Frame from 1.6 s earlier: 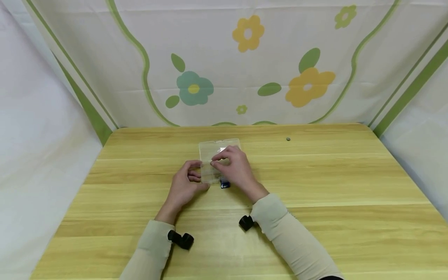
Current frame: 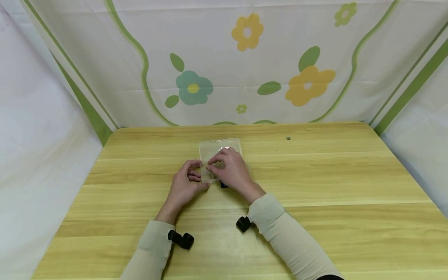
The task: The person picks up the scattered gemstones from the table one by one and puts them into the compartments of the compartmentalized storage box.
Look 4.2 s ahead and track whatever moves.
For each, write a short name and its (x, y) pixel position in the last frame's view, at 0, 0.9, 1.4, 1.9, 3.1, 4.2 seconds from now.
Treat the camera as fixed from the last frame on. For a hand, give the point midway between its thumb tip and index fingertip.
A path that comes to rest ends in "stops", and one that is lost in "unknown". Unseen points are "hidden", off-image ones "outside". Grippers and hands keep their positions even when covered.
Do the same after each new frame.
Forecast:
right hand: (207, 168) (218, 160) (238, 147) (269, 139) (289, 138) (289, 139)

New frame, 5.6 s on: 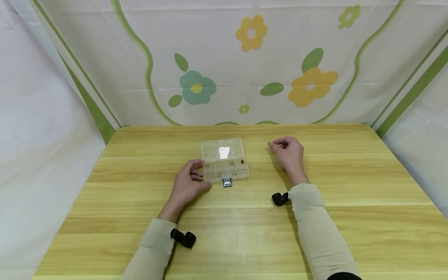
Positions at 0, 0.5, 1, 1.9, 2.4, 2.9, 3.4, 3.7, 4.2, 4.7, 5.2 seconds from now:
small green gemstone: (270, 144) (264, 145) (263, 147) (262, 148) (258, 149) (255, 150) (245, 153) (238, 155) (223, 168) (221, 171) (221, 172)
left hand: (207, 174) (207, 174) (208, 174) (213, 174) stops
right hand: (273, 144) (267, 146) (266, 147) (265, 148) (260, 149) (258, 150) (247, 153) (239, 155) (224, 168) (221, 172) (221, 172)

